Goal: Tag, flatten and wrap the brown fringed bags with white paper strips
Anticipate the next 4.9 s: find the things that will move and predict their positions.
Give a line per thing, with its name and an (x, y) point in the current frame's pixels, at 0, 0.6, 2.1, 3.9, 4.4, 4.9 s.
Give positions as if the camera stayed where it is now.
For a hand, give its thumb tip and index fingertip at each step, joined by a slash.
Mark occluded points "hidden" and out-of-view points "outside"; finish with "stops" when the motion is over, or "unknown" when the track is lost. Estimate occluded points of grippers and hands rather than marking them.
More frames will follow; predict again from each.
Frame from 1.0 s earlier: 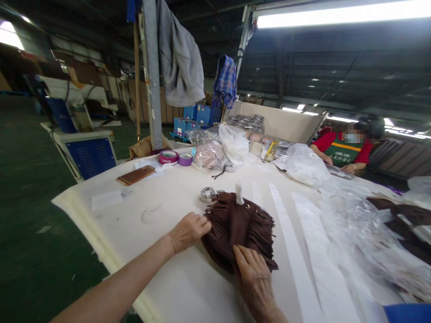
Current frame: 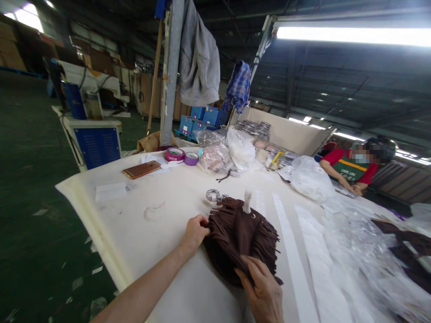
brown fringed bag: (241, 239) (242, 240) (233, 234) (240, 230) (237, 228) (241, 233)
left hand: (213, 220)/(210, 226) (213, 219)/(209, 225) (231, 275)/(242, 260) unknown
right hand: (241, 268)/(240, 259) (239, 272)/(238, 257) (236, 276)/(232, 266) (262, 263)/(264, 260) (264, 259)/(263, 247) (263, 259)/(269, 255)

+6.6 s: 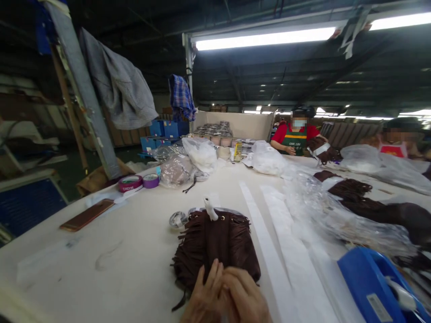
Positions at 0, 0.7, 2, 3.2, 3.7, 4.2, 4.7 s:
left hand: (225, 293)/(227, 276) (170, 282)/(175, 259) (173, 244)/(182, 238) (199, 221)/(197, 226) (193, 227)/(190, 227) (194, 244)/(192, 249) (189, 255)/(184, 256)
right hand: (226, 281)/(214, 271) (221, 266)/(217, 254) (222, 270)/(218, 256) (224, 270)/(220, 257) (221, 266)/(217, 256) stops

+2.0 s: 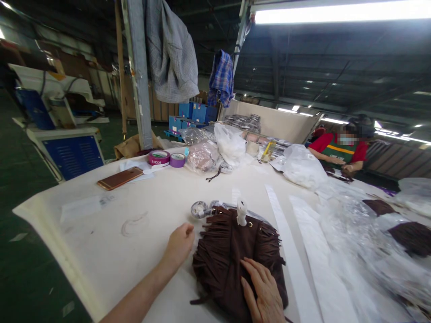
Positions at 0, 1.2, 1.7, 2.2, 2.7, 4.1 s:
left hand: (194, 233)/(204, 230) (222, 216)/(218, 220) (214, 220)/(211, 219) (215, 240)/(212, 245) (211, 253)/(205, 251) (233, 223)/(235, 206)

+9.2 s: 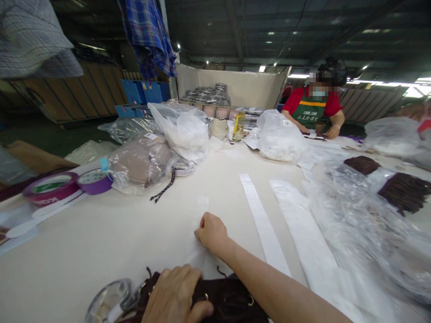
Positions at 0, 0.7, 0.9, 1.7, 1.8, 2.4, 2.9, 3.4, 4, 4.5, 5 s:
brown fringed bag: hidden (218, 311) (214, 309) (214, 320) outside outside outside outside outside outside outside
white paper strip: (200, 235) (195, 236) (197, 237) (200, 237) (201, 240) (202, 288) outside outside outside outside outside
right hand: (200, 232)/(202, 225) (196, 230)/(203, 221) (197, 231)/(195, 231) (200, 215)/(203, 218) (202, 215)/(206, 218) (210, 290)/(215, 265) outside outside outside outside outside

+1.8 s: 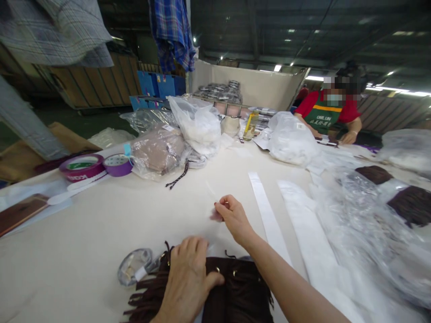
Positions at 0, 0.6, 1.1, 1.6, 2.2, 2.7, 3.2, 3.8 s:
brown fringed bag: (222, 296) outside outside outside outside outside outside outside
white paper strip: (214, 224) (218, 260) (207, 307) outside outside outside outside outside
left hand: (213, 270)/(208, 253) (197, 282)/(196, 282) (200, 296)/(207, 270) (193, 295)/(198, 267) (189, 255)/(186, 254) (191, 258)/(183, 259) (185, 266)/(177, 265) (187, 263)/(176, 266)
right hand: (216, 203)/(219, 206) (225, 262)/(228, 244) (224, 293)/(215, 290) outside outside outside outside outside

